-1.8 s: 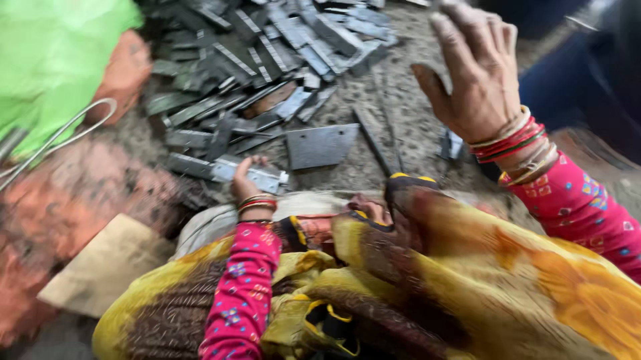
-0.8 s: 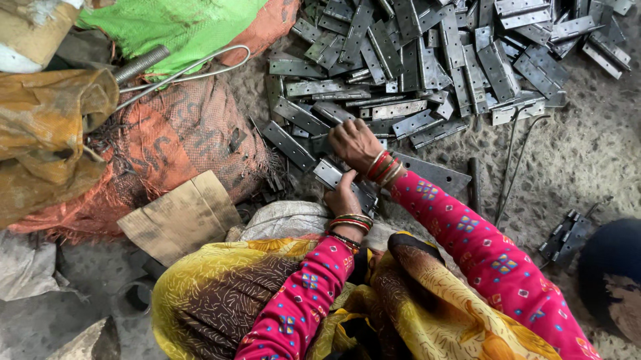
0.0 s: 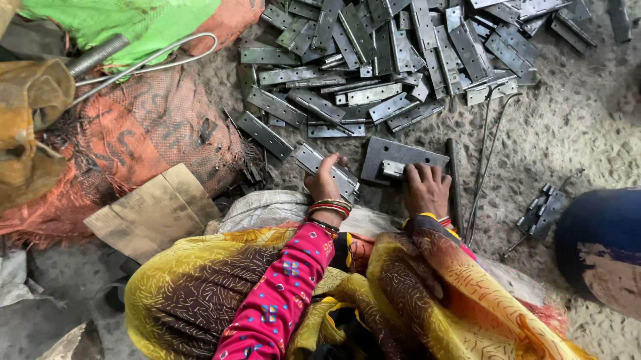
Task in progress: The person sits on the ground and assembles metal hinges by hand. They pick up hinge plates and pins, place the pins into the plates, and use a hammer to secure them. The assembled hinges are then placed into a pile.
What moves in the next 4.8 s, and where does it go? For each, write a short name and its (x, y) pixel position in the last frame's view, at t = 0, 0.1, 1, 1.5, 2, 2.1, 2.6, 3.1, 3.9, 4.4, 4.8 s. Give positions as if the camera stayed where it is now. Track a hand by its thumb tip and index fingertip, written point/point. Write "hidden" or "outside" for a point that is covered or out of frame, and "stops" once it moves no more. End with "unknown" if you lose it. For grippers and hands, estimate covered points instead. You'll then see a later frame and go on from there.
stack of steel hinges: (327, 171) (328, 170) (331, 166) (333, 170) (335, 167) (337, 167) (334, 168) (338, 166) (348, 165) (346, 158) (327, 162)
folded steel hinge: (399, 170) (399, 167) (407, 150) (491, 113) (399, 139) (399, 139) (392, 145) (418, 162) (544, 200) outside outside
left hand: (333, 153)/(330, 153) (335, 154)/(330, 153) (338, 153)/(342, 152) (339, 154)/(340, 153) (342, 153)/(342, 152) (343, 153)/(345, 152) (341, 154)/(345, 153) (345, 153)/(346, 152) (354, 147)/(357, 147) (337, 141)/(344, 142) unknown
right hand: (405, 180)/(409, 166) (403, 181)/(408, 166) (413, 163)/(425, 145) (470, 138)/(486, 134) (426, 172)/(435, 163) (424, 169)/(435, 157) (414, 137)/(398, 123) (430, 164)/(429, 162) (544, 206)/(532, 204) outside outside

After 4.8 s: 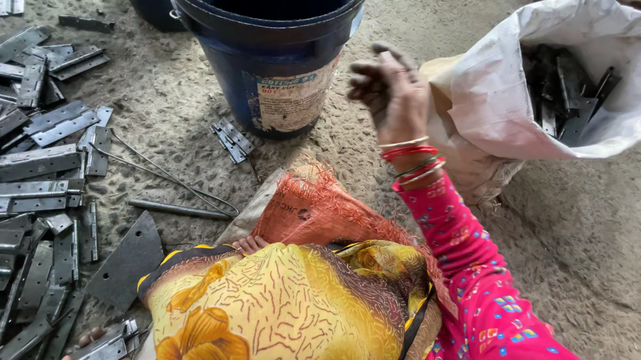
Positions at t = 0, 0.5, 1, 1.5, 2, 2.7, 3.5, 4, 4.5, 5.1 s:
stack of steel hinges: outside outside outside outside outside outside outside outside (96, 351) outside
dark steel hinge with pin: outside outside outside outside outside (82, 331) (22, 280) (288, 73) (542, 101) hidden
right hand: (390, 54)/(379, 43) outside outside outside (17, 339)/outside (101, 315)/(103, 304) (66, 268)/(65, 267) (319, 90)/(317, 78) (495, 70)/(495, 63) outside

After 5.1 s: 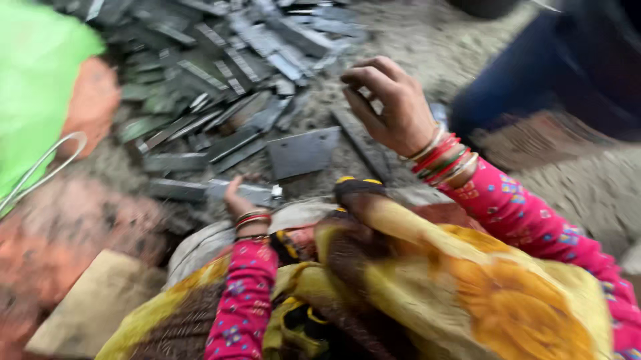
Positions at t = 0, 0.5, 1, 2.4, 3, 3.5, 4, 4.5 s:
stack of steel hinges: (245, 194) (240, 198) (235, 198) (251, 197) (236, 187) (269, 160) (277, 159) (276, 159)
light grey steel hinge: (240, 155) (240, 155) (235, 140) hidden hidden hidden hidden hidden
dark grey steel hinge: (177, 189) (177, 189) (177, 189) (150, 172) (223, 187) hidden hidden hidden
metal hammering rod: (356, 145) (356, 145) (356, 145) (356, 145) (356, 145) (343, 151) (417, 83) (309, 111)
left hand: (238, 177)/(240, 177) (235, 182)/(239, 183) (219, 183)/(227, 184) (247, 185)/(248, 184) (239, 176)/(233, 172) (279, 160)/(259, 143) (286, 161)/(267, 143) (287, 162)/(268, 144)
right hand: (349, 98)/(345, 81) (230, 155)/(225, 144) (218, 146)/(221, 139) (163, 165)/(163, 162) (285, 178)/(285, 164) (349, 175)/(362, 168) (390, 109)/(374, 106) (325, 150)/(321, 139)

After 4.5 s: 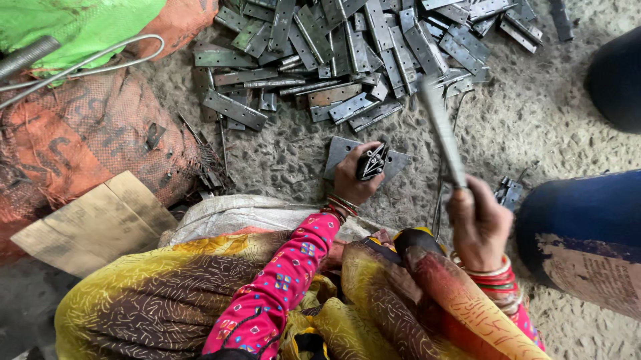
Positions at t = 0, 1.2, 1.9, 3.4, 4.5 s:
stack of steel hinges: (372, 162) (364, 159) (363, 156) (438, 159) hidden
metal hammering rod: (443, 138) (534, 194) (365, 163) (432, 146) (432, 146)
left hand: (379, 170)/(374, 144) (374, 166)/(366, 143) (376, 160)/(367, 141) (404, 147)/(415, 140) (329, 116)/(326, 109)
right hand: (460, 193)/(453, 178) (463, 220)/(470, 191) (391, 199)/(396, 183) (466, 186)/(452, 166) (393, 107)/(407, 94)

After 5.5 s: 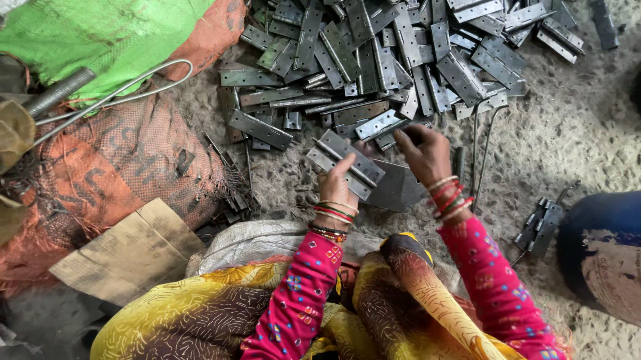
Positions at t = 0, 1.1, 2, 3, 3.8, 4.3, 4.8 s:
rusty brown hinge: (361, 113) (355, 121) (384, 112) hidden hidden hidden hidden
dark steel hinge: hidden hidden hidden (390, 137) (391, 134) (470, 126) (418, 174)
left hand: (352, 153)/(353, 143) (347, 156)/(343, 143) (340, 143)/(349, 141) (354, 151)/(357, 147) (358, 155)/(363, 152) (352, 154)/(359, 151) (346, 153)/(351, 150)
right hand: (398, 135)/(398, 134) (359, 128)/(356, 112) (399, 106)/(399, 105) (410, 135)/(422, 134) (404, 134)/(405, 121) (460, 145)/(473, 150) (425, 190)/(431, 177)

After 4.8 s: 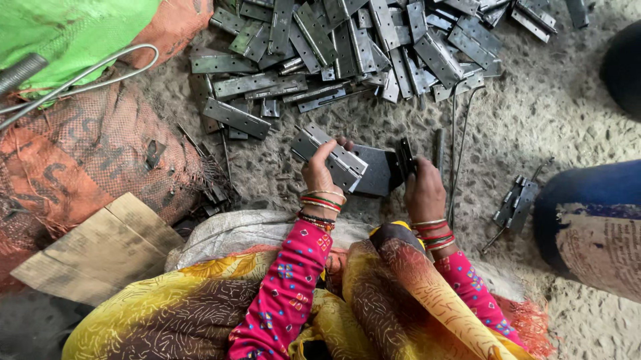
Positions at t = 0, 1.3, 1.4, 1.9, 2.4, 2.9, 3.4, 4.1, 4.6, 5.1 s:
metal hammering rod: (440, 165) (440, 165) (440, 165) (440, 165) (440, 165) (451, 172) (445, 178) (470, 181) (454, 186) (459, 208)
stack of opened shiny hinges: (330, 158) (341, 159) (345, 160) (356, 164) (366, 172) (376, 159) (380, 165) (378, 169) (377, 169) (384, 167)
dark steel hinge: (404, 160) (414, 162) (418, 153) (369, 168) (382, 173) hidden hidden hidden hidden hidden
left hand: (331, 140)/(336, 137) (344, 142)/(350, 140) (346, 140)/(355, 141) (372, 154)/(366, 147) (384, 165)/(376, 153) (391, 167)/(378, 148) (392, 171)/(381, 148) stops
right hand: (411, 175)/(416, 162) (425, 171)/(427, 174) (425, 167)/(427, 166) (383, 185)/(393, 175) (383, 185)/(398, 176) (423, 187)/(443, 182) (440, 186)/(434, 191) (461, 207)/(463, 186) (453, 205)/(457, 184) (446, 205)/(452, 187)

